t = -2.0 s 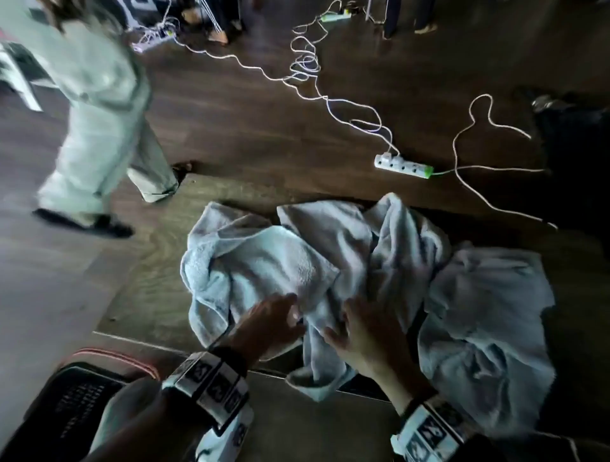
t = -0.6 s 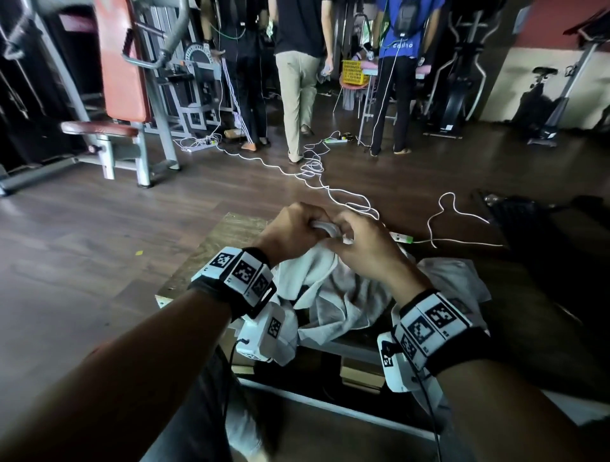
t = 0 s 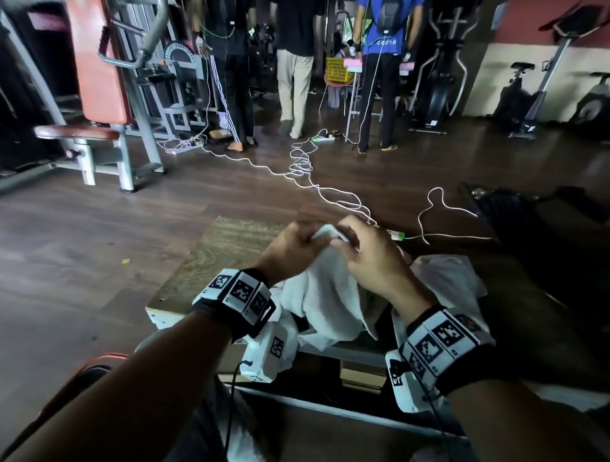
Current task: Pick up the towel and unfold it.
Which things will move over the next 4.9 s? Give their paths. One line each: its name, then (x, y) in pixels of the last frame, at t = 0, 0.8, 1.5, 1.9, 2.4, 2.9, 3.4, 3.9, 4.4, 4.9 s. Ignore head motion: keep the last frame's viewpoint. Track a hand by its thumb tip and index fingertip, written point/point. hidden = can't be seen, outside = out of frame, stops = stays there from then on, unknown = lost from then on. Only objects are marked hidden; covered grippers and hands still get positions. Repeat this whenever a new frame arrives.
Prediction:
pale towel with checkered stripe: (322, 284) (332, 260) (321, 245) (331, 232) (312, 246) (315, 248) (340, 242) (334, 205) (332, 320) (330, 328)
left hand: (332, 235)/(330, 247) (336, 226)/(323, 224) (319, 208)/(320, 203) (283, 213)/(276, 210) (312, 214)/(308, 210) (321, 215)/(314, 216) (293, 231)/(282, 238) (266, 118)/(258, 138) (283, 300)/(278, 300) (320, 320)/(320, 310)
right hand: (333, 240)/(336, 235) (360, 200)/(358, 205) (339, 201)/(346, 202) (395, 176)/(391, 176) (322, 219)/(322, 203) (321, 216)/(326, 207) (385, 192)/(382, 197) (421, 144)/(415, 155) (414, 307)/(415, 315) (363, 304)/(369, 311)

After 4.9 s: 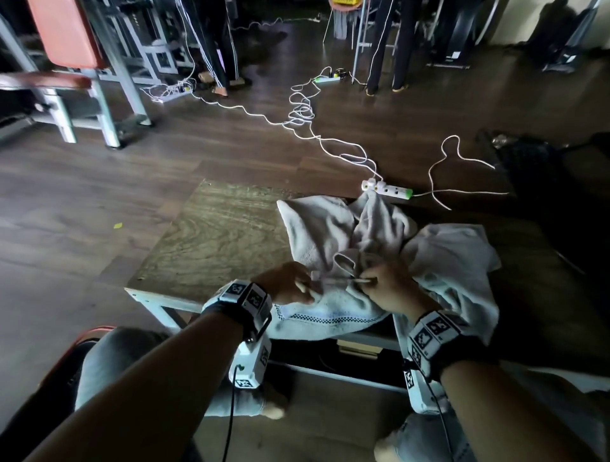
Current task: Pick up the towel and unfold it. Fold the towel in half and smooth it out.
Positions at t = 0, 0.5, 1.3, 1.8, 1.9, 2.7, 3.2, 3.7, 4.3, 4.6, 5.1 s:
pale towel with checkered stripe: (322, 310) (313, 173) (283, 134) (285, 130) (286, 127) (286, 145) (284, 222) (289, 278) (286, 260) (288, 267) (278, 247)
left hand: (310, 303)/(311, 291) (292, 168)/(294, 165) (222, 83)/(225, 85) (231, 74)/(228, 76) (235, 73)/(231, 75) (208, 115)/(200, 127) (198, 189)/(192, 203) (227, 231)/(227, 240) (231, 202)/(228, 209) (234, 223)/(234, 219) (218, 213)/(212, 210)
right hand: (358, 284)/(365, 292) (343, 139)/(350, 154) (342, 110)/(344, 116) (348, 97)/(350, 96) (351, 96)/(354, 89) (366, 119)/(364, 125) (398, 166)/(397, 177) (361, 237)/(372, 252) (324, 194)/(326, 199) (316, 214)/(315, 217) (317, 189)/(316, 186)

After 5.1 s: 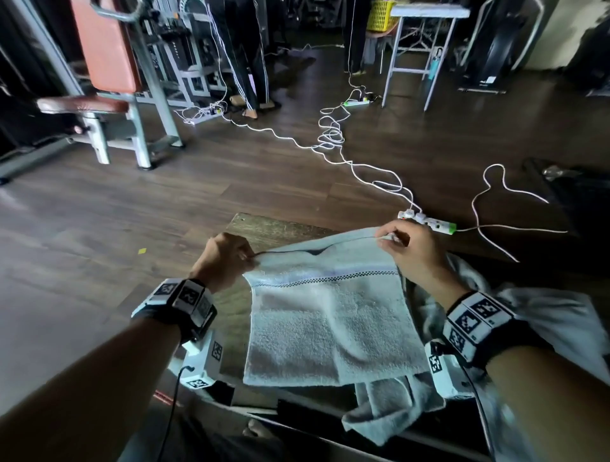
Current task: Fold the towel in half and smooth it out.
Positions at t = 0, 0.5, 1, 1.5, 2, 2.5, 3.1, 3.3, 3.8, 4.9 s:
pale towel with checkered stripe: (330, 312) (336, 342) (337, 356) (339, 354) (338, 341) (285, 203) (264, 330) (266, 328) (269, 300) (266, 308)
left hand: (257, 265)/(252, 262) (244, 318)/(232, 311) (250, 325)/(244, 321) (255, 319)/(249, 316) (236, 298)/(235, 282) (155, 125)/(158, 124) (167, 351)/(168, 350) (179, 346)/(176, 348) (192, 287)/(192, 289) (195, 291)/(195, 294)
right hand: (378, 242)/(378, 240) (410, 305)/(417, 301) (442, 320)/(442, 322) (451, 312)/(450, 315) (442, 283)/(445, 285) (412, 128)/(389, 128) (366, 336)/(359, 335) (362, 316)/(355, 318) (337, 253)/(333, 258) (319, 270)/(317, 271)

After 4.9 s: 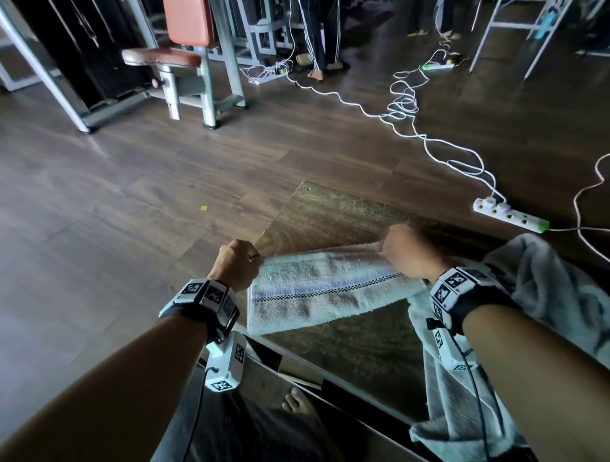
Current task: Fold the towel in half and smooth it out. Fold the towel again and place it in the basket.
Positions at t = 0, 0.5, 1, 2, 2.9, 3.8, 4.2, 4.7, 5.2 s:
pale towel with checkered stripe: (329, 288) (326, 286) (350, 258) (340, 324) (341, 346) (339, 330) (344, 331) (340, 334) (331, 329)
left hand: (259, 258)/(259, 262) (259, 257)/(258, 259) (250, 234)/(251, 237) (239, 317)/(246, 304) (257, 325)/(239, 342) (354, 332)/(350, 295) (340, 332)/(327, 291) (310, 333)/(299, 296) (278, 321)/(247, 332)
right hand: (391, 256)/(389, 257) (382, 244)/(384, 246) (452, 237)/(457, 235) (441, 388)/(430, 386) (427, 408)/(446, 427) (359, 342)/(381, 300) (372, 341)/(404, 302) (403, 347)/(425, 316) (382, 352)/(399, 316)

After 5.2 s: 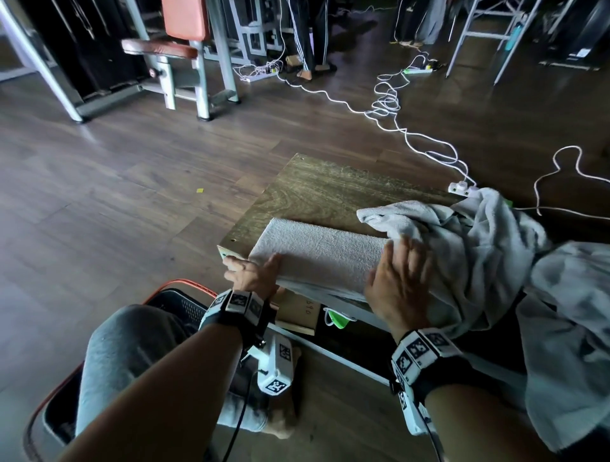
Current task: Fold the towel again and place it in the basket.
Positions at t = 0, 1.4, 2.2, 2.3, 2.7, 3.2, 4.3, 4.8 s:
pale towel with checkered stripe: (324, 257) (376, 259) (375, 256) (378, 256) (378, 255) (373, 254) (375, 263) (374, 268)
left hand: (279, 252)/(252, 267) (372, 302)/(379, 267) (416, 279)/(423, 266) (422, 285)/(427, 272) (417, 299)/(428, 285) (389, 282)/(383, 250) (369, 257)/(363, 233) (354, 254)/(346, 234)
right hand: (366, 270)/(380, 243) (405, 264)/(418, 253) (411, 286)/(404, 278) (420, 283)/(409, 278) (427, 281)/(418, 280) (387, 259)/(388, 247) (382, 266)/(397, 239) (393, 267)/(408, 242)

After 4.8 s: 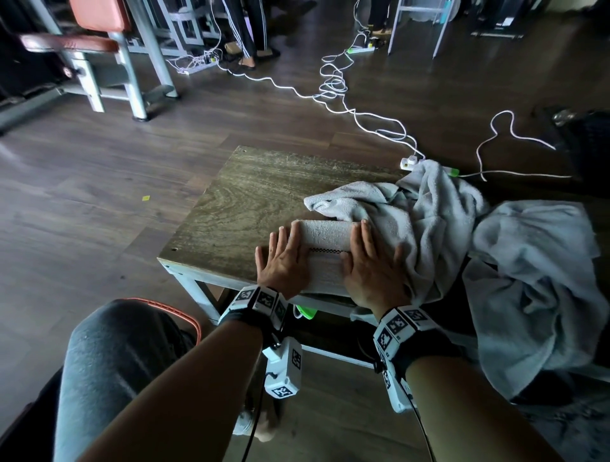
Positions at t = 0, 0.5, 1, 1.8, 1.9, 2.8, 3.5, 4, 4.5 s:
pale towel with checkered stripe: (326, 255) (330, 255) (311, 220) (35, 313) outside (77, 440) (92, 439) (102, 433) (97, 435)
left hand: (304, 245)/(295, 225) (317, 237)/(307, 252) (285, 196)/(280, 191) outside outside (55, 457)/(60, 460) (87, 438)/(97, 444) (90, 437)/(87, 439) (101, 436)/(100, 443)
right hand: (344, 252)/(357, 225) (344, 256)/(359, 224) (343, 200)/(334, 214) (99, 275)/(108, 246) (53, 305)/(54, 272) (70, 421)/(98, 412) (89, 429)/(111, 428) (113, 410)/(130, 406) (109, 410)/(126, 409)

